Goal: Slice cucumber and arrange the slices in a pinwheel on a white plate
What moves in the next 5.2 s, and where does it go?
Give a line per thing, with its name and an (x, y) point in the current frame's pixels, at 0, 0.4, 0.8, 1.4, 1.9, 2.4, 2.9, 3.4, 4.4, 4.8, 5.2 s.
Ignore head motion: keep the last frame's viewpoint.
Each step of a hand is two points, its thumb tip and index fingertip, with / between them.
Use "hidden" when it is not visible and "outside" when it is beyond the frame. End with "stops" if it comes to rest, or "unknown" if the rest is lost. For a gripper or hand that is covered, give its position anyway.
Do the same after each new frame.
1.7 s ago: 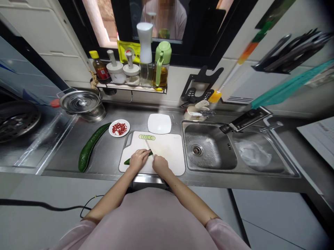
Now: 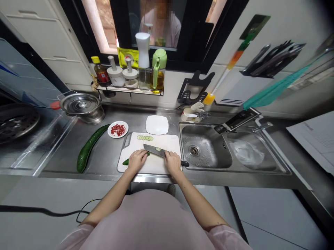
kitchen knife with black handle: (161, 153) (160, 153) (160, 155) (161, 157) (163, 158) (163, 157) (170, 152) (168, 150) (165, 149) stops
short cut cucumber: (136, 158) (135, 159) (135, 159) (135, 159) (135, 159) (135, 159) (135, 159) (138, 156) (126, 137) stops
round cucumber slice: (158, 149) (157, 148) (153, 148) (151, 142) (153, 139) stops
left hand: (146, 155)/(148, 152) (140, 150)/(140, 148) (155, 150)/(155, 147) (150, 141)/(150, 141) (151, 137)/(153, 137) (151, 137)/(152, 138) (145, 140)/(146, 140) (140, 159)/(142, 152) (129, 139)/(127, 133) stops
right hand: (167, 157)/(166, 152) (168, 157)/(166, 150) (165, 157)/(162, 150) (168, 159)/(165, 153) (170, 161)/(169, 155) (171, 161)/(170, 155) (172, 160)/(175, 154) (170, 160)/(172, 153) (165, 157)/(167, 151) stops

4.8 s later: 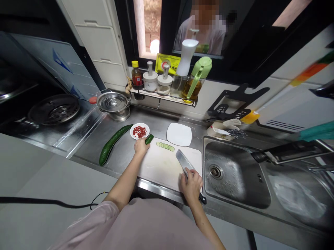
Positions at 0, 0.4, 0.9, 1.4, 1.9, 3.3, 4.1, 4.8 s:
kitchen knife with black handle: (185, 165) (186, 164) (186, 165) (188, 169) (189, 170) (190, 170) (175, 174) (174, 173)
round cucumber slice: (172, 149) (172, 149) (172, 149) (172, 149) (173, 149) (165, 162) stops
left hand: (149, 144)/(147, 138) (150, 144)/(147, 138) (152, 144)/(147, 136) (171, 150)/(172, 147) (173, 149)/(174, 149) (162, 160)/(164, 160) stops
right hand: (184, 174)/(186, 169) (185, 176)/(186, 170) (186, 177)/(187, 172) (192, 182)/(190, 177) (194, 184)/(192, 179) (195, 182)/(194, 177) (180, 181)/(180, 180) (184, 184)/(180, 180)

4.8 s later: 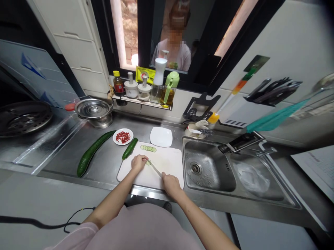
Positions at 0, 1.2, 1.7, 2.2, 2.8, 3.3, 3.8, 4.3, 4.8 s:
kitchen knife with black handle: (158, 172) (158, 172) (158, 171) (159, 173) (167, 167) (166, 165) (164, 165) (166, 165) (169, 166)
round cucumber slice: (149, 162) (149, 162) (149, 162) (149, 162) (149, 162) (141, 163) (132, 165) stops
left hand: (145, 160)/(147, 159) (145, 160)/(147, 160) (145, 160)/(147, 160) (145, 160)/(147, 160) (148, 162)/(147, 160) (140, 163)/(140, 161) (130, 164)/(131, 163) (133, 162)/(134, 162) (152, 151)/(152, 148)
right hand: (167, 179)/(163, 177) (167, 182)/(163, 178) (167, 182)/(163, 178) (169, 184)/(164, 180) (171, 174)/(171, 175) (170, 173)/(170, 175) (168, 172)/(169, 173) (170, 173)/(170, 174) (173, 174)/(173, 175)

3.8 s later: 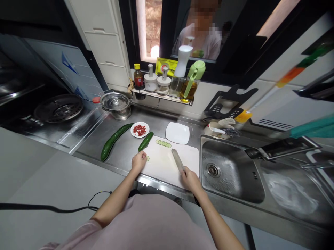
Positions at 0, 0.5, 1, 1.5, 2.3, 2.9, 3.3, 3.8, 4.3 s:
kitchen knife with black handle: (178, 162) (181, 163) (184, 164) (185, 165) (178, 167) (170, 169) stops
round cucumber slice: (169, 145) (169, 145) (169, 145) (170, 146) (159, 158) stops
left hand: (146, 157)/(146, 156) (149, 155)/(149, 155) (167, 147)/(167, 144) (169, 145)/(170, 145) (158, 156)/(159, 155) (155, 155)/(157, 154) stops
right hand: (183, 171)/(183, 172) (184, 171)/(185, 172) (188, 173)/(188, 174) (188, 174)/(188, 175) (183, 175)/(183, 176) (176, 178)/(176, 178) stops

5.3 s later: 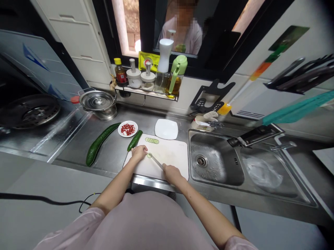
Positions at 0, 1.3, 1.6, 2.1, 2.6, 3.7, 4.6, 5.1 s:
kitchen knife with black handle: (158, 162) (160, 166) (162, 168) (167, 162) (170, 155) stops
round cucumber slice: (149, 155) (149, 155) (149, 155) (149, 155) (150, 155) (137, 157) stops
left hand: (146, 153)/(147, 151) (146, 153)/(147, 151) (146, 153)/(146, 151) (146, 152)/(147, 151) (149, 154)/(149, 154) (133, 156)/(135, 155) (152, 146)/(153, 143) (157, 141)/(158, 141)
right hand: (167, 171)/(164, 169) (169, 174)/(167, 173) (171, 177)/(168, 175) (172, 170)/(172, 170) (174, 164)/(174, 164) stops

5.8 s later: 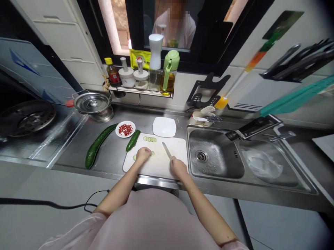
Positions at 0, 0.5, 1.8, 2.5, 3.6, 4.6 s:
kitchen knife with black handle: (169, 153) (163, 158) (157, 163) (160, 165) (168, 159) (170, 155)
round cucumber slice: (152, 153) (151, 154) (151, 154) (151, 154) (151, 154) (141, 156)
left hand: (150, 153)/(150, 152) (148, 152)/(148, 151) (148, 152)/(148, 151) (148, 152)/(147, 151) (148, 154)/(148, 152) (140, 155)/(140, 154)
right hand: (172, 161)/(172, 161) (169, 166)/(169, 166) (166, 174)/(163, 170) (168, 175)/(165, 172) (173, 169)/(173, 169) (173, 163)/(174, 163)

